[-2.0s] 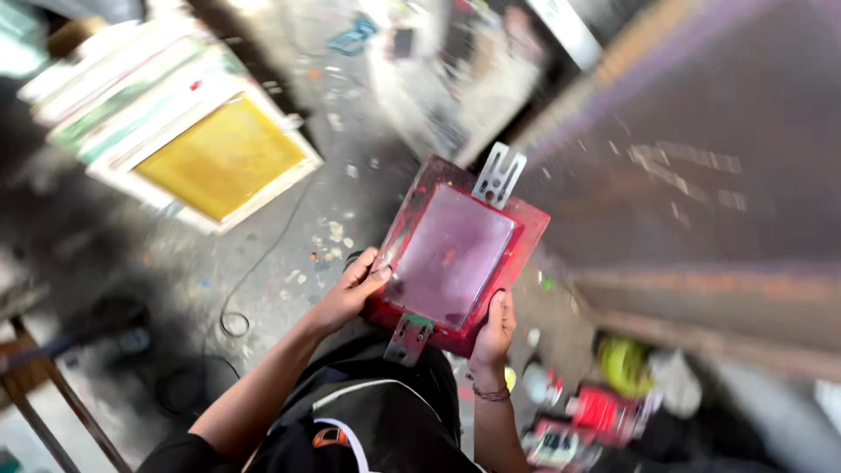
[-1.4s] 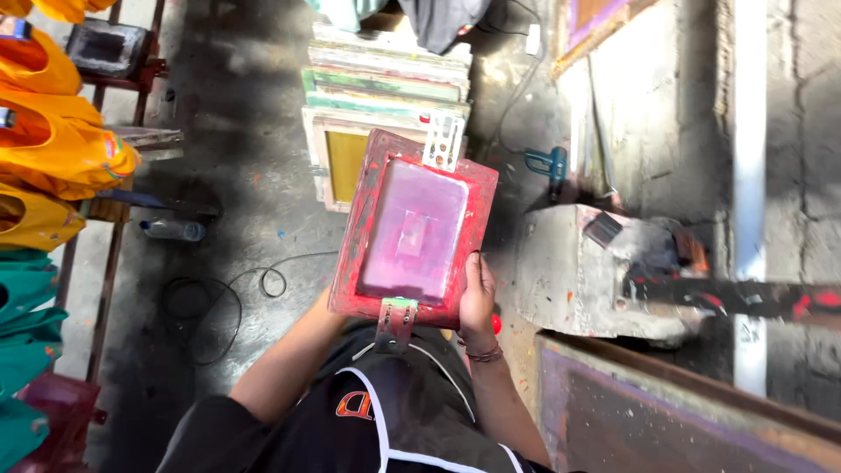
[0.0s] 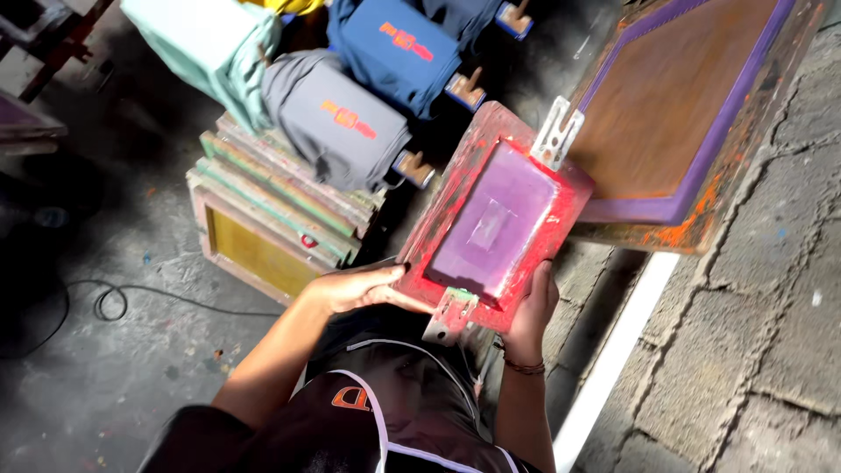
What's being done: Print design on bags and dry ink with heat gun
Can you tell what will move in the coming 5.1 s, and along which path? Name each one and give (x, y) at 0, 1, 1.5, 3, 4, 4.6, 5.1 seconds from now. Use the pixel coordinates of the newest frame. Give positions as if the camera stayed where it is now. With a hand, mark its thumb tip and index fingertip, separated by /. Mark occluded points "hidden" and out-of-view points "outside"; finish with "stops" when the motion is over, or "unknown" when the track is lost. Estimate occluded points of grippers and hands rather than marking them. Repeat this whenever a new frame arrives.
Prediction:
small red screen-printing frame with purple mesh: (493, 221) outside outside outside hidden hidden hidden
left hand: (398, 268)/(420, 290) outside outside outside (654, 10)/(635, 31) (519, 246)/(518, 264) (475, 298)/(484, 306)
right hand: (542, 262)/(526, 258) outside outside outside (660, 11)/(660, 22) (501, 249)/(500, 250) (461, 290)/(450, 291)

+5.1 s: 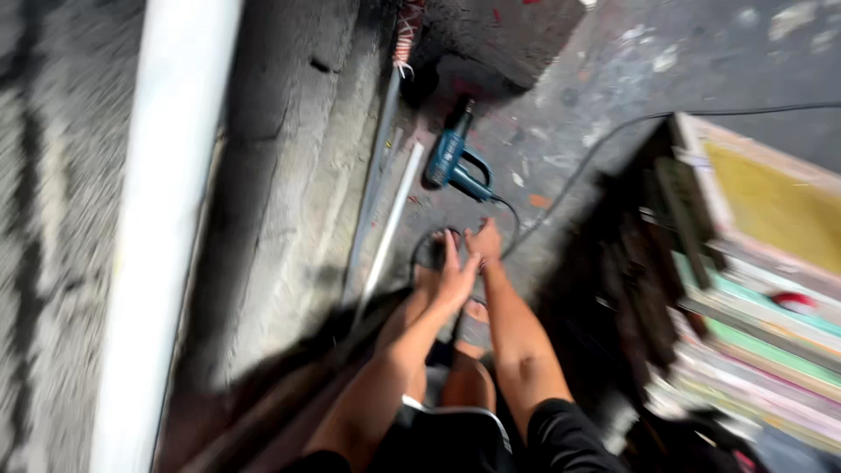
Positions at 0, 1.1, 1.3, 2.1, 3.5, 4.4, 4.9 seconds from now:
teal heat gun: (449, 154) outside hidden hidden outside hidden hidden
left hand: (471, 249)/(445, 229) (487, 423)/(487, 416) (461, 402)/(473, 400) outside outside outside outside
right hand: (465, 225)/(479, 217) outside unknown

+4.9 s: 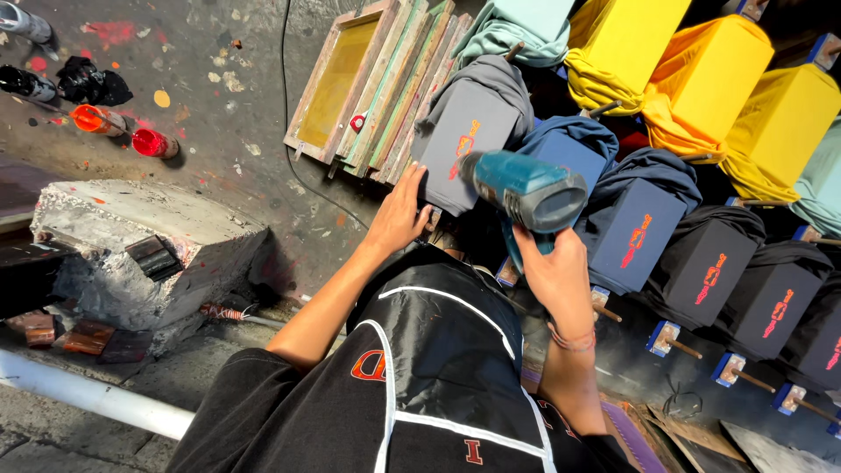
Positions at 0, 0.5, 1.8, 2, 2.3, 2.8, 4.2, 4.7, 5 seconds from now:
teal heat gun: (523, 191) (535, 178) (530, 198) (520, 206) (520, 189) (526, 199) (521, 197) (526, 182) (563, 232)
left hand: (429, 206)/(425, 166) (429, 208)/(427, 165) (432, 206)/(425, 164) (432, 209)/(424, 162) (432, 211)/(418, 160) (428, 212)/(402, 183) (445, 203)/(447, 168) (446, 203)/(443, 175) (450, 206)/(457, 170)
right hand: (527, 224)/(534, 212) (531, 218)/(548, 203) (521, 237)/(533, 246) (512, 245)/(521, 249) (515, 226)/(524, 228) (525, 230)/(534, 225) (521, 235)/(526, 232) (516, 221)/(524, 217) (549, 270)/(555, 268)

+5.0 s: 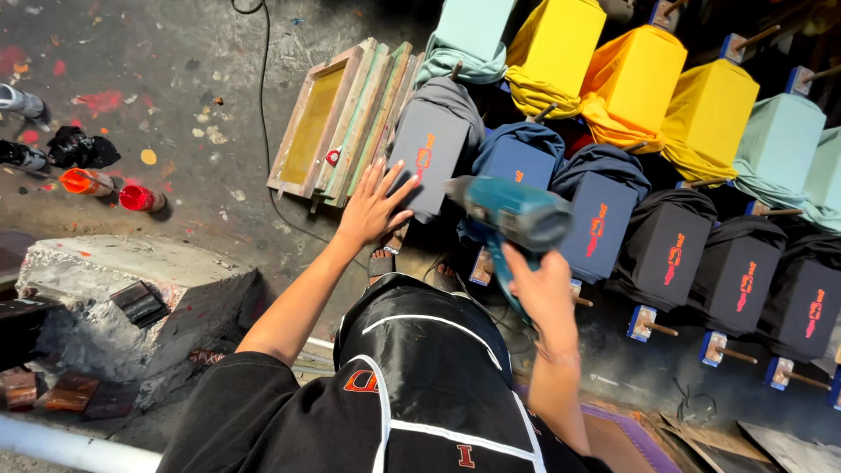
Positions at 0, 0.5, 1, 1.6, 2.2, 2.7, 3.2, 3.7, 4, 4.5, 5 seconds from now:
teal heat gun: (513, 214) (578, 224) (593, 215) (592, 204) (578, 228) (584, 234) (601, 236) (606, 231) (609, 228) stops
left hand: (416, 213)/(416, 176) (443, 199)/(441, 167) (489, 235)/(488, 205) (489, 250)/(471, 219) (484, 253)/(466, 232) (490, 254)/(458, 218) (509, 249)/(490, 206) (504, 251)/(479, 210) (490, 254)/(503, 238) (531, 261)/(517, 268) (527, 248)/(515, 260)
right hand: (504, 250)/(512, 250) (571, 261)/(581, 262) (594, 251)/(594, 250) (592, 239)/(596, 240) (587, 258)/(592, 255) (595, 261)/(600, 260) (599, 270)/(607, 270) (605, 264)/(607, 273) (605, 265)/(608, 273) (614, 256)/(612, 256) (605, 254)/(608, 261)

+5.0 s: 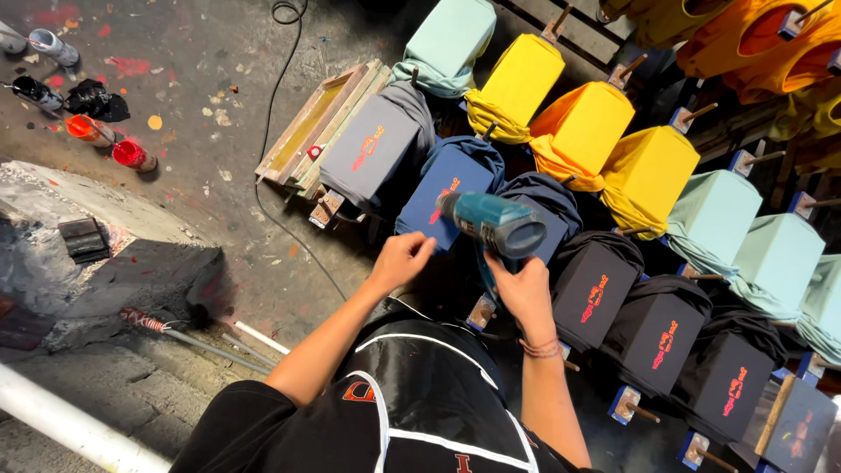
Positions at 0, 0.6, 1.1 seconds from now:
teal heat gun: (497, 225) (516, 224) (500, 219)
left hand: (435, 245)/(424, 256) (423, 239)/(435, 216) (421, 237)/(419, 203)
right hand: (490, 252)/(496, 263) (509, 255)/(511, 269) (493, 251)/(501, 256)

